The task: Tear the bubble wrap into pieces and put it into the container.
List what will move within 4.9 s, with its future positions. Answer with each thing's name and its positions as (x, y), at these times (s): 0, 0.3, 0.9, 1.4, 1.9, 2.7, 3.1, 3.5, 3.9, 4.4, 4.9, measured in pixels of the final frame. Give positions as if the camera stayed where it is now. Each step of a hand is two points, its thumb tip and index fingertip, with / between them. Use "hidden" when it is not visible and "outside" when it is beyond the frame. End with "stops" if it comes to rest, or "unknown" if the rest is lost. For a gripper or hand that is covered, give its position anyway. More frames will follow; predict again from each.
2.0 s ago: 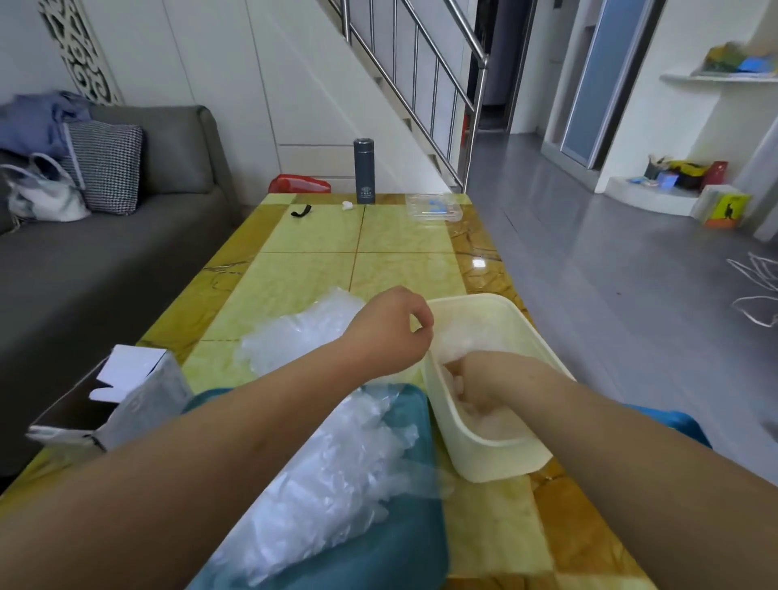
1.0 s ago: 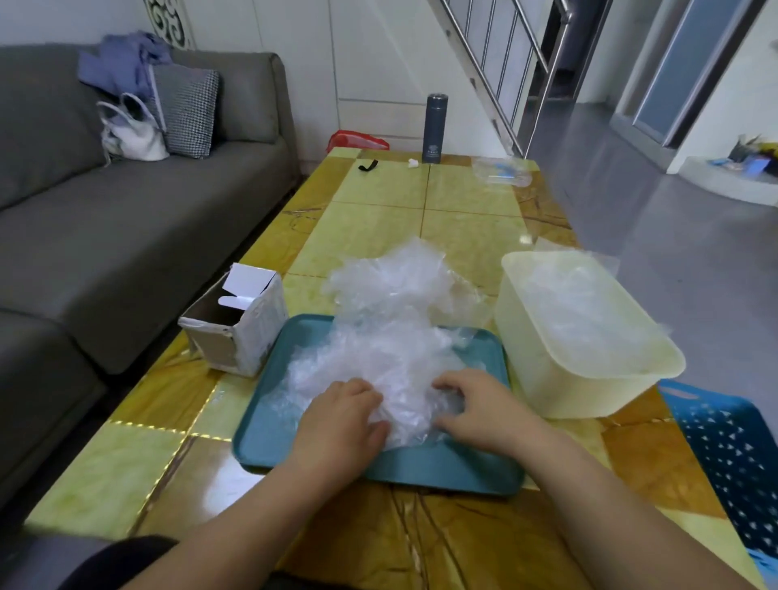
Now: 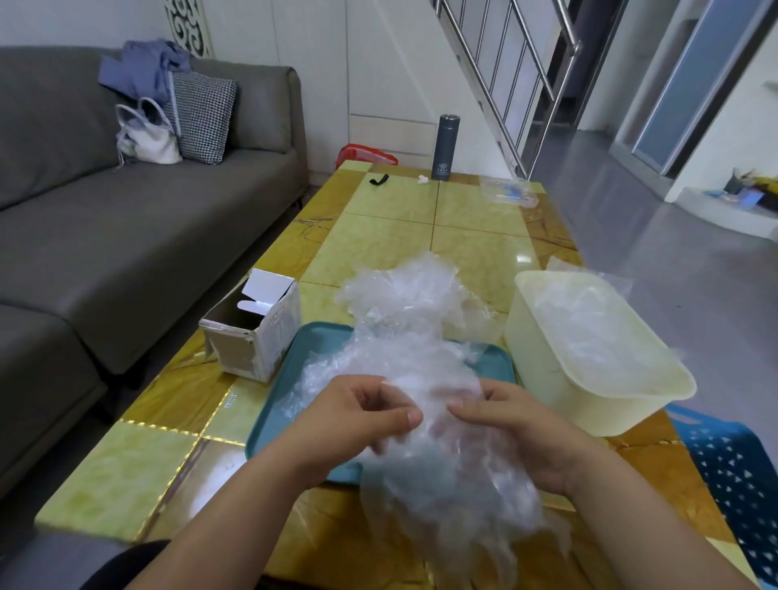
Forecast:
clear plastic wrap piece: (450, 468) (437, 477) (448, 446) (551, 354) (597, 319) (581, 349) (567, 339) hidden hidden hidden hidden
clear plastic wrap piece: hidden hidden hidden hidden hidden hidden hidden hidden hidden (427, 407) (413, 426)
left hand: (418, 417)/(411, 417) (412, 419)/(401, 402) (401, 392)/(401, 386) (451, 363)/(454, 357) (587, 260)/(586, 255) (575, 287)/(560, 261) (544, 316)/(536, 291) (417, 409)/(410, 372) (399, 366)/(402, 374) (413, 332)/(423, 363) (403, 378)/(392, 379)
right hand: (444, 416)/(430, 404) (449, 429)/(458, 418) (469, 393)/(455, 400) (613, 278)/(593, 266) (606, 311)/(595, 307) (559, 338)/(573, 285) (545, 361)/(547, 336) (487, 327)/(467, 304) (438, 419)/(444, 350) (453, 374)/(463, 398) (490, 364)/(473, 363)

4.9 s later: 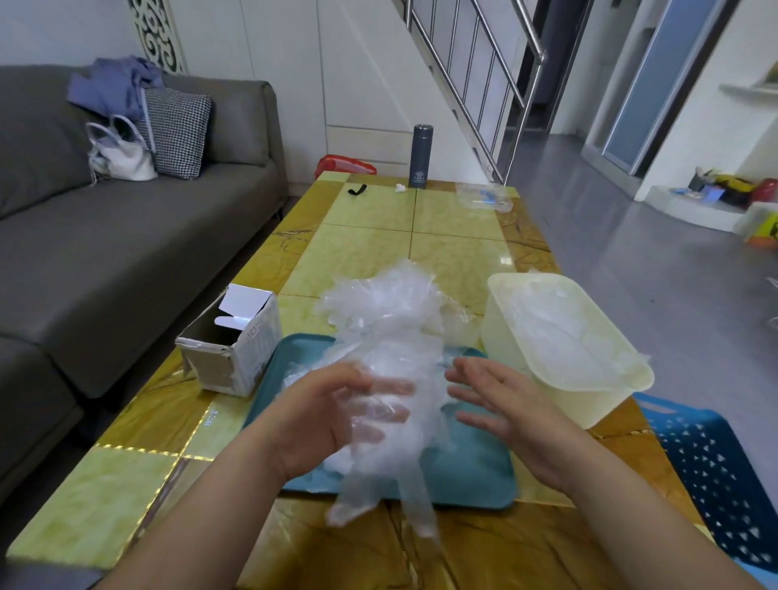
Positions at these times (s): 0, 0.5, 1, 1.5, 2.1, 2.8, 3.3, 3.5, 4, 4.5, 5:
clear plastic wrap piece: (389, 432) (441, 484) (452, 456) (442, 466) (438, 442) (410, 411) (538, 376) (572, 350) (579, 341) (552, 354) (543, 334)
left hand: (379, 385)/(367, 387) (381, 437)/(375, 409) (376, 376)/(371, 394) (405, 380)/(408, 406) (371, 376)/(384, 390) (383, 429)/(392, 420) (504, 364)/(490, 355) (542, 327)/(542, 326) (576, 278)/(555, 277) (541, 309)/(547, 303) (517, 295)/(512, 293)
right hand: (462, 367)/(448, 366) (466, 453)/(442, 451) (439, 422)/(439, 429) (418, 421)/(441, 439) (445, 409)/(478, 425) (489, 345)/(478, 353) (565, 306)/(550, 314) (580, 277)/(575, 285) (577, 280)/(580, 283) (550, 340)/(539, 330) (532, 370)/(530, 355)

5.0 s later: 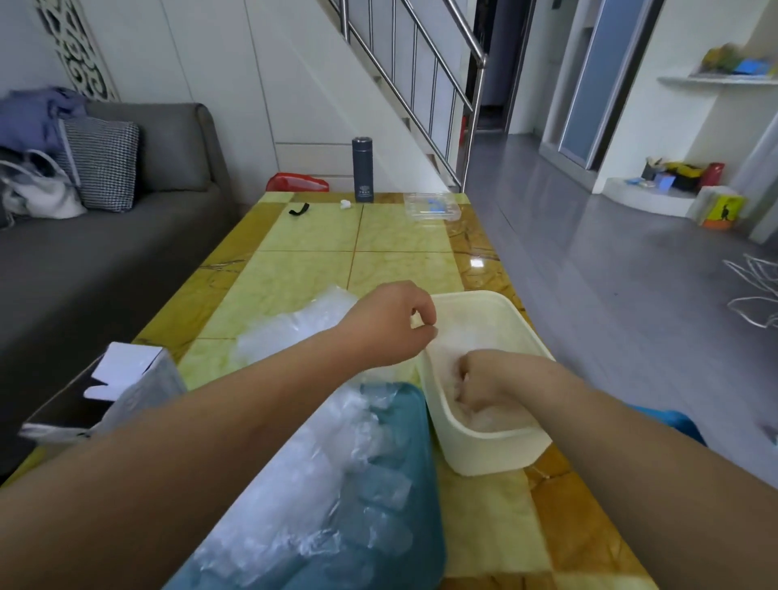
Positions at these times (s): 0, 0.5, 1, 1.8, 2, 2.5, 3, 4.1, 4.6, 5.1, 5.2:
clear plastic wrap piece: hidden hidden hidden (270, 574) (276, 569) outside (256, 572) outside (443, 359) (496, 347) (507, 358)
left hand: (435, 327)/(430, 325) (320, 522)/(302, 464) (275, 474)/(246, 509) (218, 507)/(238, 480) (234, 439)/(250, 481) (259, 490)/(247, 504) (232, 454)/(222, 488) (303, 501)/(345, 492) (320, 338)/(330, 360) (477, 290)/(481, 284) (482, 317)/(481, 307)
right hand: (463, 410)/(464, 389) (337, 424)/(326, 417) (250, 568)/(265, 434) (312, 442)/(305, 459) (288, 514)/(285, 499) (325, 544)/(320, 549) (262, 557)/(264, 567) (335, 520)/(334, 502) (496, 294)/(493, 305) (522, 298)/(526, 307) (526, 303)/(526, 296)

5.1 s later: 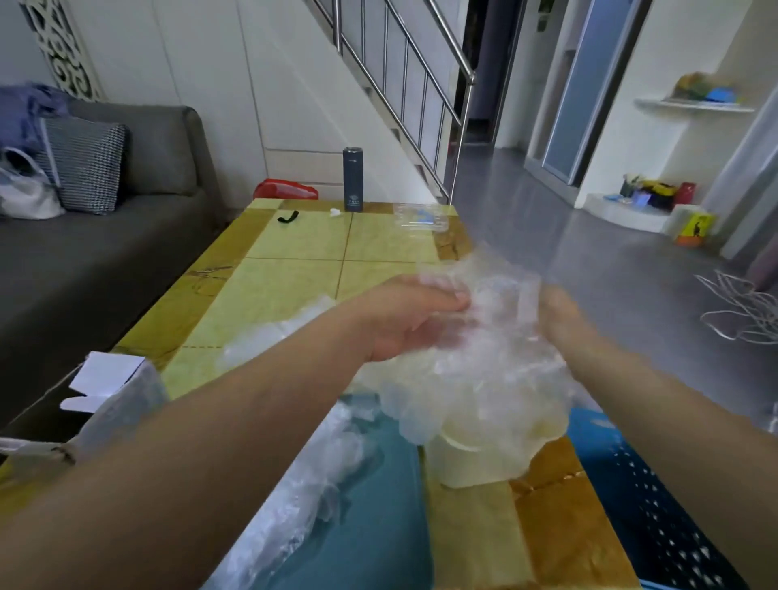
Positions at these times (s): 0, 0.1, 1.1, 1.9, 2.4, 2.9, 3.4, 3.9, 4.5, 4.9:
clear plastic wrap piece: (486, 359) (496, 370) (460, 374) hidden hidden hidden hidden hidden hidden hidden
clear plastic wrap piece: hidden hidden hidden hidden (277, 518) (286, 561) (352, 562) (272, 581) (287, 574) (332, 523)
left hand: (469, 304)/(473, 297) (472, 330)/(472, 319) (370, 349)/(378, 337) (246, 470)/(257, 465) (264, 511)/(260, 490) (212, 538)/(227, 521) (242, 558)/(256, 504) (219, 515)/(221, 523) (224, 497)/(269, 488) (192, 473)/(239, 465)
right hand: (511, 311)/(515, 320) (515, 316)/(515, 309) (442, 399)/(446, 367) (267, 564)/(283, 428) (285, 495)/(310, 493) (315, 465)/(305, 487) (335, 518)/(323, 520) (265, 557)/(244, 569) (320, 502)/(310, 505) (372, 471)/(373, 492)

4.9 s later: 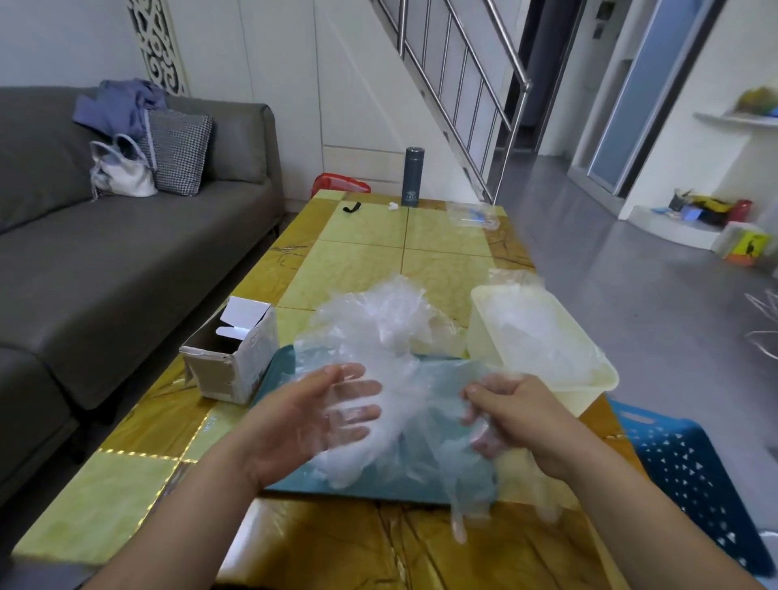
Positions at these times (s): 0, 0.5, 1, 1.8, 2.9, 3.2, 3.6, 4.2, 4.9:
clear plastic wrap piece: (438, 420) (509, 325) (549, 308) (539, 331) hidden hidden hidden hidden hidden
clear plastic wrap piece: hidden hidden hidden hidden hidden hidden (375, 404) (427, 440) (403, 441)
left hand: (343, 370)/(368, 374) (447, 302)/(464, 294) (526, 282)/(533, 273) (516, 288)/(508, 288) (369, 420)/(368, 406) (371, 373)/(365, 385) (383, 382)/(376, 394) (360, 385)/(356, 397) (366, 362)/(382, 390)
right hand: (466, 389)/(464, 406) (545, 292)/(550, 311) (572, 281)/(564, 270) (511, 345)/(495, 305) (409, 417)/(391, 394) (384, 436)/(392, 348) (378, 399)/(390, 397) (408, 395)/(398, 404) (410, 428)/(409, 429)

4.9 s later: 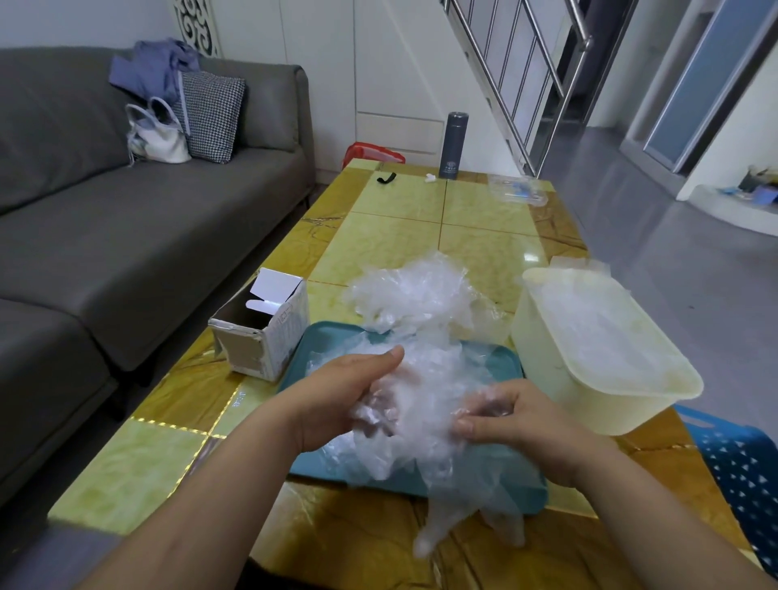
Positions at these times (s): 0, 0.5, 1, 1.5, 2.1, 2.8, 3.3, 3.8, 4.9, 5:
clear plastic wrap piece: (444, 444) (430, 443) (492, 418) (477, 446) (496, 490) (580, 337) (603, 323) (609, 347) hidden hidden
left hand: (405, 352)/(420, 383) (413, 376)/(417, 397) (425, 419)/(431, 356) (408, 415)/(404, 413) (451, 489)/(449, 433) (527, 331)/(528, 334) (581, 266)/(583, 270) (574, 312)/(568, 302) (423, 411)/(426, 371) (417, 421)/(422, 381)
right hand: (453, 430)/(451, 430) (440, 435)/(427, 414) (490, 416)/(476, 409) (540, 441)/(509, 423) (525, 449)/(517, 447) (594, 273)/(595, 277) (598, 287)/(628, 252) (657, 317)/(609, 276) (550, 345)/(530, 325) (507, 370)/(478, 345)

